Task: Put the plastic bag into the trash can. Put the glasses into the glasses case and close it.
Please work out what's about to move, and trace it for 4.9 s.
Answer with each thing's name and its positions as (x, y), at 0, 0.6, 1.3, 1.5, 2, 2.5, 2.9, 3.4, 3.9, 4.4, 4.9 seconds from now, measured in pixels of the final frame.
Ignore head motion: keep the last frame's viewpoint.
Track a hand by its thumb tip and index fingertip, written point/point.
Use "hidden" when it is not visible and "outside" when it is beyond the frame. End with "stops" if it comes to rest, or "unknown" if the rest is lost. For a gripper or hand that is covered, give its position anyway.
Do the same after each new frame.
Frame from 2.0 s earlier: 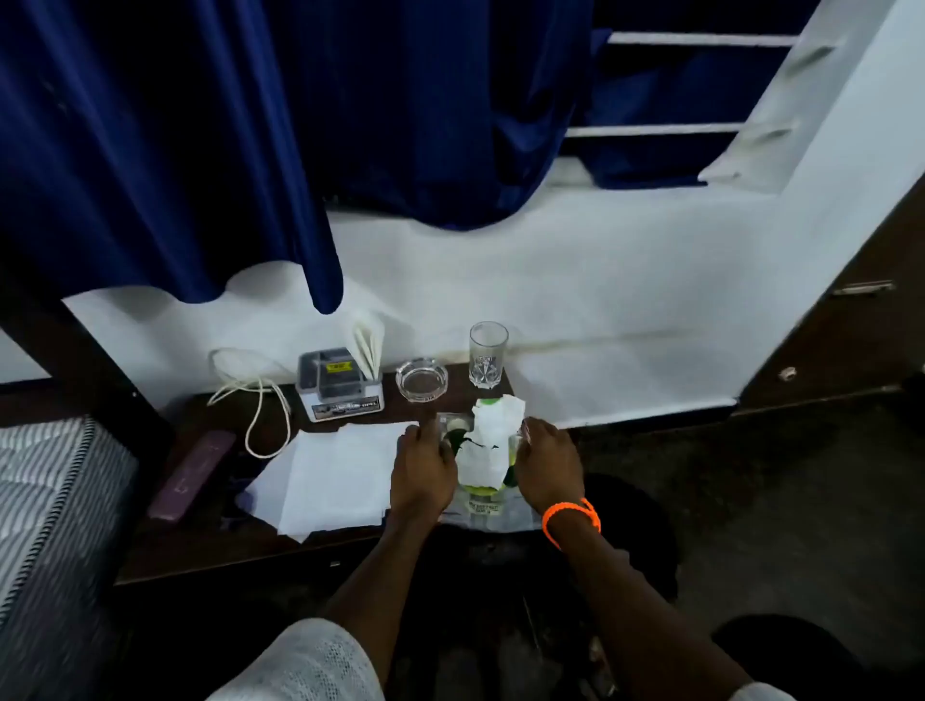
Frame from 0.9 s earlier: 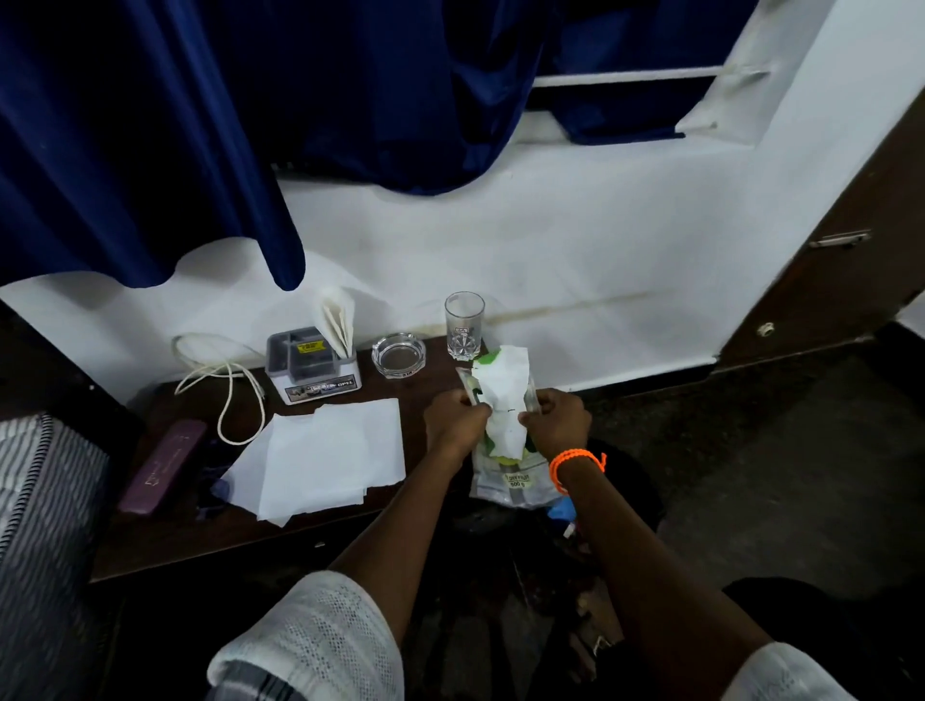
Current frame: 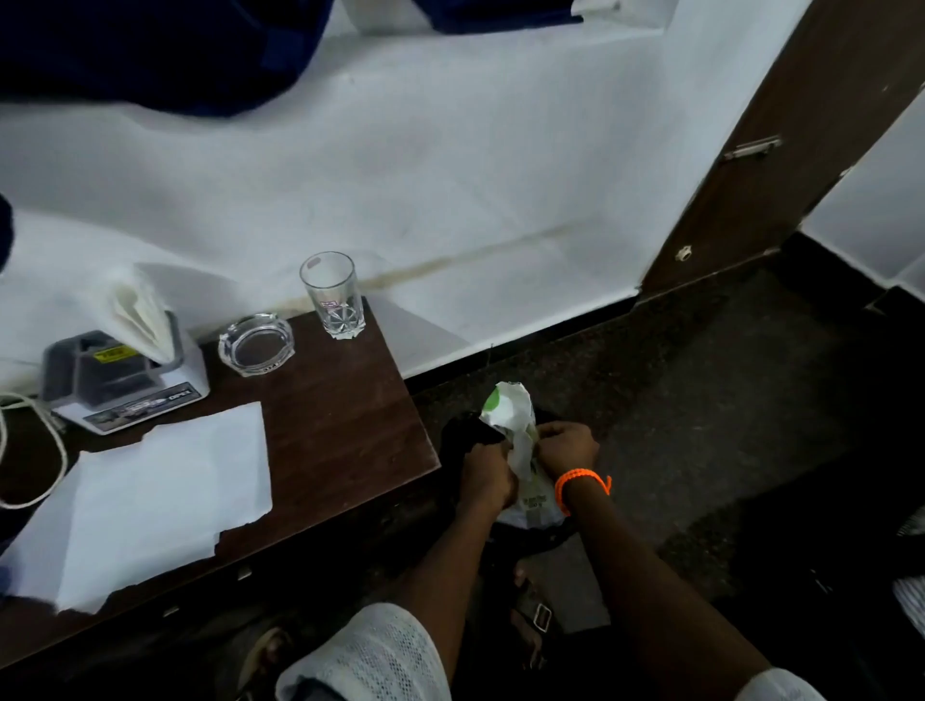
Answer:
white and green plastic bag: (522, 455) (508, 439) (485, 503) (485, 503) (485, 503) hidden hidden hidden hidden hidden hidden
left hand: (507, 458)/(510, 455) (515, 482)/(503, 473) (494, 445)/(497, 439) (438, 438)/(453, 440) (123, 501)/(137, 466) outside outside outside outside outside outside
right hand: (531, 440)/(529, 434) (527, 462)/(528, 464) (513, 412)/(505, 399) (451, 402)/(445, 387) (192, 463)/(182, 446) outside outside outside outside outside outside

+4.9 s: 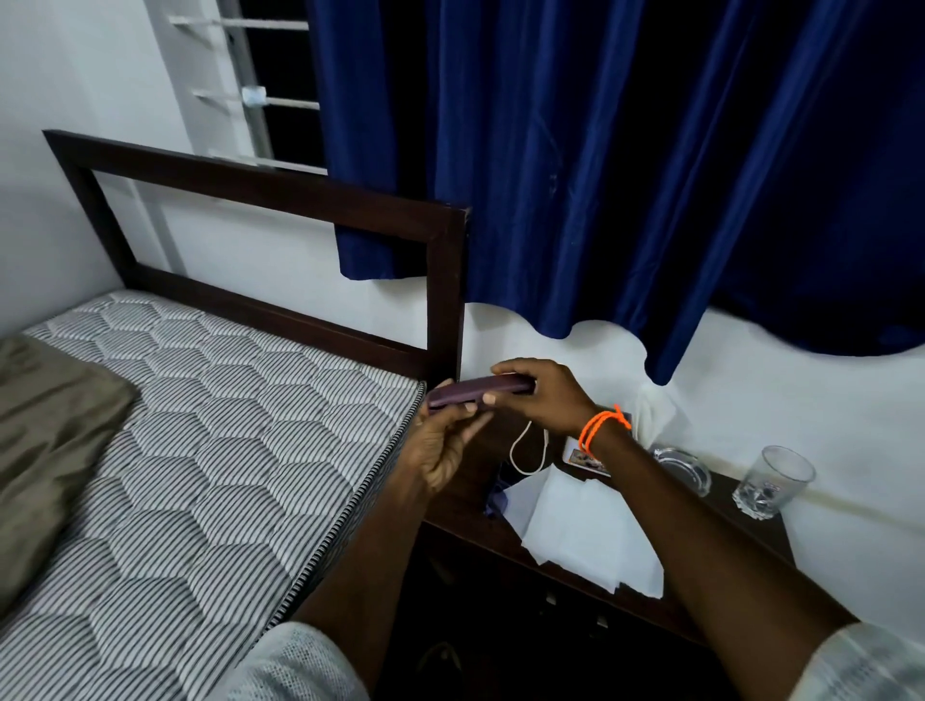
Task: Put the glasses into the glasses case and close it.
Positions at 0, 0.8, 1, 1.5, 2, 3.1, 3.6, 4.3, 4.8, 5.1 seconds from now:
purple glasses case: (480, 389) (489, 404) (487, 403) (485, 412) (449, 423) (442, 431) (472, 420) (479, 398) (474, 395) (479, 390)
dark blue-tinted glasses: (499, 493) (499, 493) (499, 493) (499, 493) (499, 493) (495, 492) (518, 429) (490, 417) (482, 417) (482, 410)
left hand: (478, 413)/(464, 385) (456, 402)/(458, 389) (465, 427)/(463, 394) (468, 445)/(461, 391) (435, 456)/(421, 409) (428, 465)/(414, 421) (474, 454)/(452, 407) (497, 447)/(463, 393) stops
right hand: (489, 399)/(493, 373) (499, 394)/(503, 387) (499, 382)/(502, 382) (509, 370)/(513, 400) (530, 462)/(517, 465) (507, 477)/(490, 475) (537, 424)/(520, 414) (507, 413)/(496, 409) (501, 419)/(492, 407) (508, 418)/(506, 393)

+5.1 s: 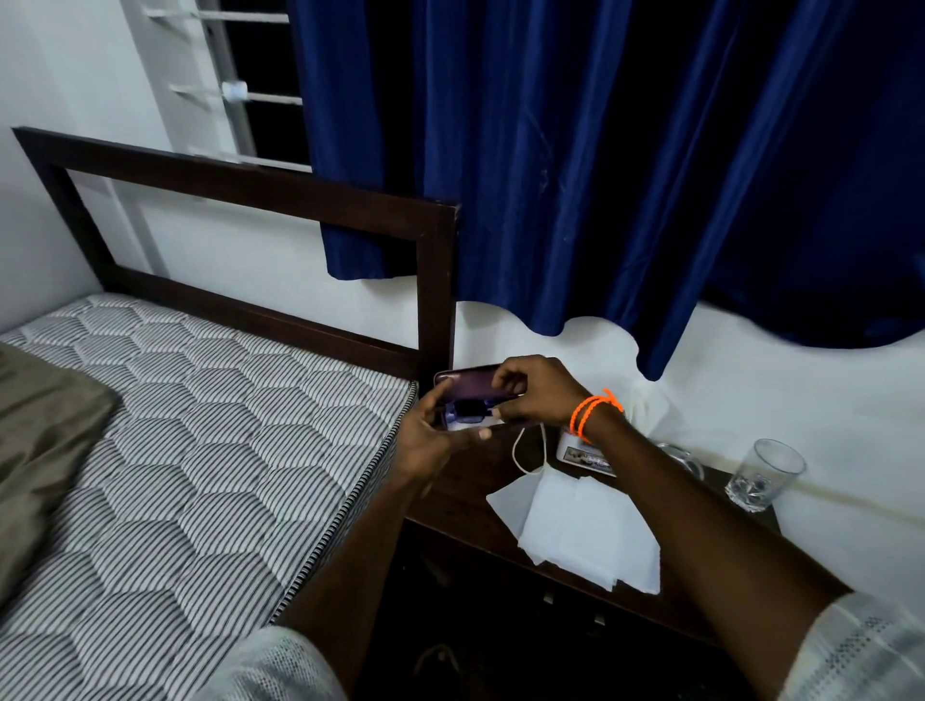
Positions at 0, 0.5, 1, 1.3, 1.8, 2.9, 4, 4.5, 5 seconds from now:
purple glasses case: (473, 390) (476, 392) (475, 390) (474, 391) (480, 388) (487, 403) (462, 426) (455, 461) (451, 465)
left hand: (487, 442)/(455, 387) (495, 444)/(463, 388) (498, 442)/(461, 383) (492, 444)/(457, 388) (492, 436)/(469, 379) (477, 416)/(463, 395) (453, 450)/(439, 433) (459, 493)/(428, 492) (459, 491)/(430, 484)
right hand: (502, 418)/(500, 392) (500, 412)/(492, 400) (507, 414)/(493, 402) (501, 418)/(492, 404) (495, 397)/(501, 374) (508, 399)/(517, 383) (476, 417)/(484, 411) (462, 449)/(473, 444) (458, 450)/(472, 448)

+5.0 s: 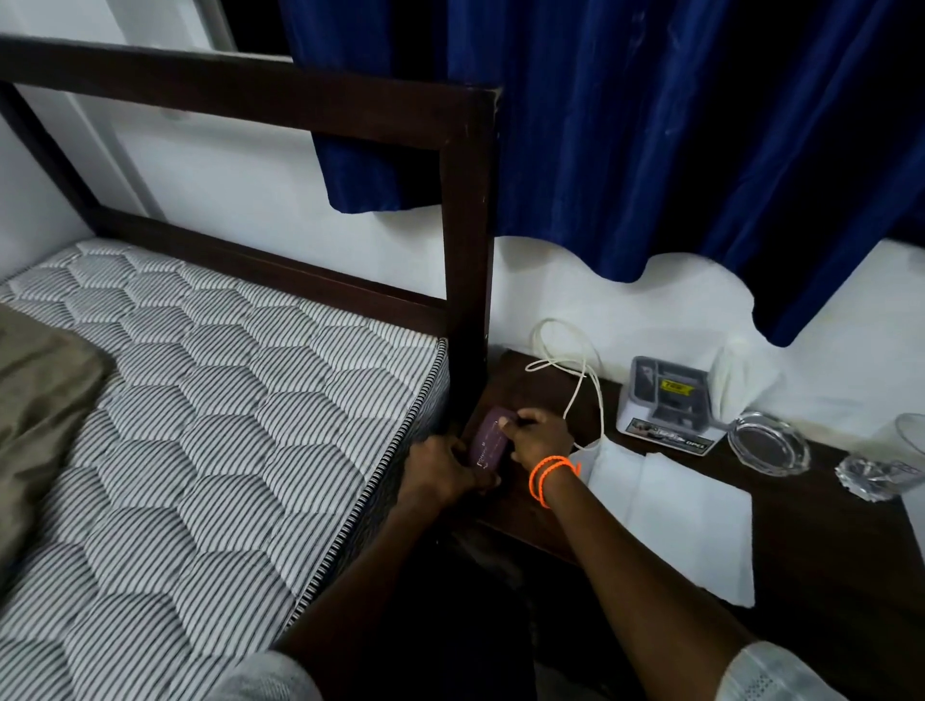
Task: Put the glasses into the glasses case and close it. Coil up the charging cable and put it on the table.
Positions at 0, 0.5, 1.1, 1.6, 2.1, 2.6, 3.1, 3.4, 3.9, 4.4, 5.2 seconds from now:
purple glasses case: (490, 444) (497, 442) hidden hidden (494, 466) stops
white charging cable: (568, 367) (568, 367) (568, 367) (585, 354) (630, 332) (807, 128) outside hidden hidden hidden hidden
left hand: (500, 477)/(465, 464) (511, 447)/(472, 436) (546, 405)/(562, 390) (580, 368)/(591, 348) (610, 231)/(627, 226) outside outside unknown
right hand: (497, 423)/(514, 418) (532, 413)/(548, 411) (584, 409)/(584, 408) (595, 363)/(596, 364) (663, 235)/(643, 240) outside/(867, 3) outside unknown

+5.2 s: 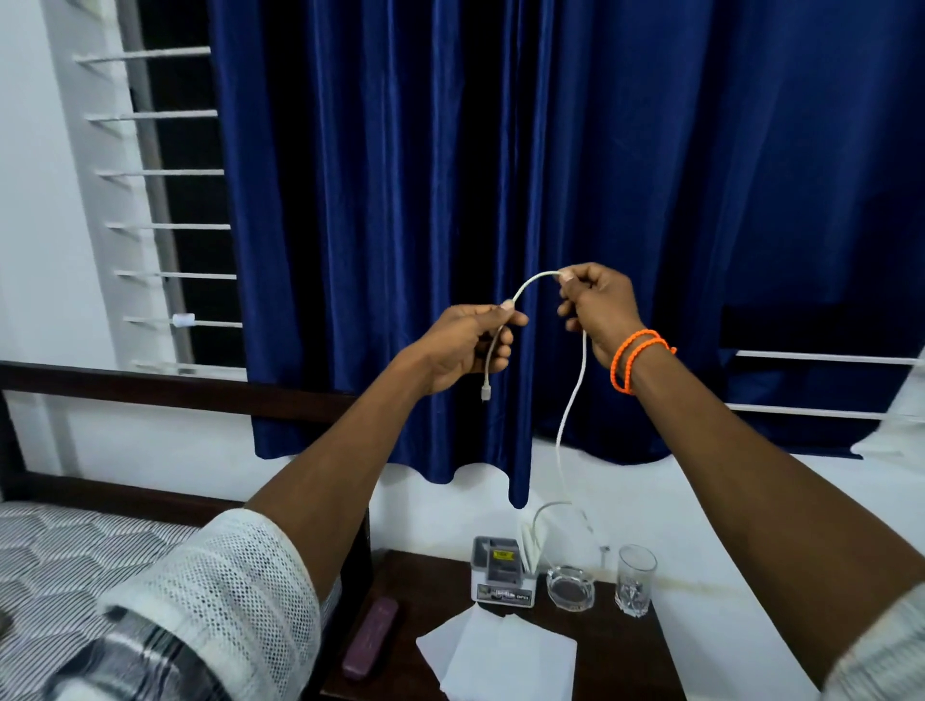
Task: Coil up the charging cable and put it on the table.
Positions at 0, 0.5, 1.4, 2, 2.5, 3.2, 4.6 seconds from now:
white charging cable: (581, 376) (559, 383) (495, 357) (505, 351) (505, 353) (472, 343) (469, 339)
left hand: (513, 305)/(527, 325) (513, 282)/(535, 293) (489, 292)/(482, 269) (500, 342)/(512, 355) (511, 319)/(533, 334) (476, 322)/(483, 316) (461, 310)/(474, 308)
right hand: (566, 275)/(557, 281) (544, 285)/(538, 288) (491, 363)/(494, 380) (509, 346)/(514, 349) (523, 318)/(522, 321) (481, 392)/(483, 396) (478, 401)/(478, 411)

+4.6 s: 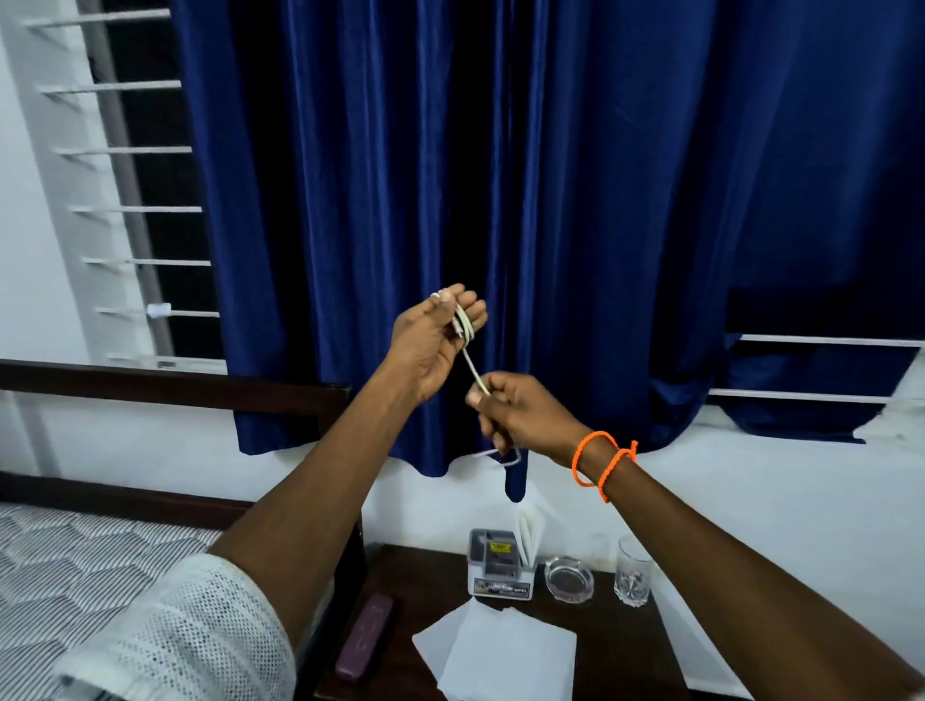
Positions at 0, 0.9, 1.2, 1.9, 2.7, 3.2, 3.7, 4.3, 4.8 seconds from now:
white charging cable: (462, 327) (498, 368) (496, 361) (474, 350) (509, 362) (517, 370) (522, 387) (501, 380) (505, 378)
left hand: (453, 296)/(468, 293) (504, 347)/(527, 367) (508, 329)/(529, 346) (476, 320)/(491, 330) (504, 326)/(514, 347) (501, 337)/(524, 360) (518, 371)/(519, 352) (486, 366)/(495, 354) (491, 364)/(499, 348)
right hand: (473, 395)/(474, 405) (520, 326)/(522, 328) (514, 335)/(501, 349) (485, 396)/(496, 415) (526, 322)/(516, 335) (525, 330)/(511, 354) (519, 345)/(522, 374) (518, 363)/(513, 374) (515, 357)/(502, 359)

